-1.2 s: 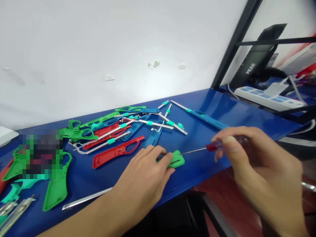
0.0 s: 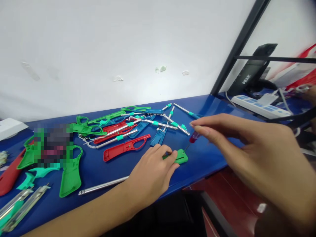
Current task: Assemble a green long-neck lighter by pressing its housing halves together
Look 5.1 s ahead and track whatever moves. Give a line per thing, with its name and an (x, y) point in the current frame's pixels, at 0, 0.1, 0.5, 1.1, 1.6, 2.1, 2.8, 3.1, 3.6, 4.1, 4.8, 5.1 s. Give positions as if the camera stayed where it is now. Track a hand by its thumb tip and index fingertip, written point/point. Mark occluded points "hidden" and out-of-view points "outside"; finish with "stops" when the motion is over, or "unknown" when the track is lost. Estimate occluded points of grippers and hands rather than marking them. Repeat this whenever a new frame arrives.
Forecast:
screwdriver with red and purple handle: (193, 139) (193, 139) (193, 135) (192, 134) (192, 138) (193, 139) (186, 141) (186, 140) (192, 137) (192, 137) (191, 137) (192, 139)
right hand: (197, 128)/(189, 127) (196, 128)/(194, 127) (196, 124)/(194, 127) (186, 122)/(186, 124) (185, 127)/(187, 131) (197, 128)/(184, 127) (186, 132)/(175, 127) (174, 128)/(182, 130) (193, 125)/(186, 127) (190, 125)/(184, 124) (188, 125)/(184, 125) (184, 129)/(194, 135)

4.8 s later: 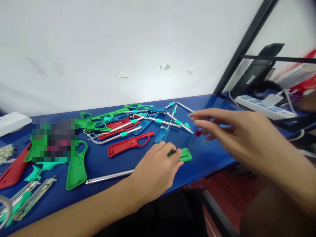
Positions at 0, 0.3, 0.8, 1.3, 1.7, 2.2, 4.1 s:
screwdriver with red and purple handle: (198, 134) (198, 136) (202, 137) (194, 134) (199, 137) (198, 138) (215, 121)
right hand: (196, 121)/(190, 122) (192, 126)/(200, 132) (203, 125)/(194, 127) (196, 129)/(187, 131) (185, 125)/(204, 134) (197, 132)/(191, 135) (218, 109)/(216, 110)

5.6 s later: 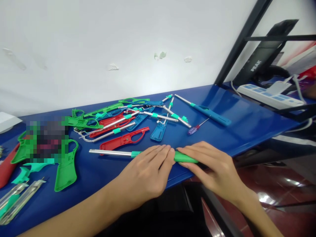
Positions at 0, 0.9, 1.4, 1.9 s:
green long-neck lighter: (175, 156) (173, 169) (170, 179) hidden
left hand: (166, 160)/(176, 154) (163, 157)/(173, 152) (156, 184)/(172, 158) (132, 174)/(142, 165)
right hand: (184, 161)/(176, 152) (179, 183)/(167, 156) unknown

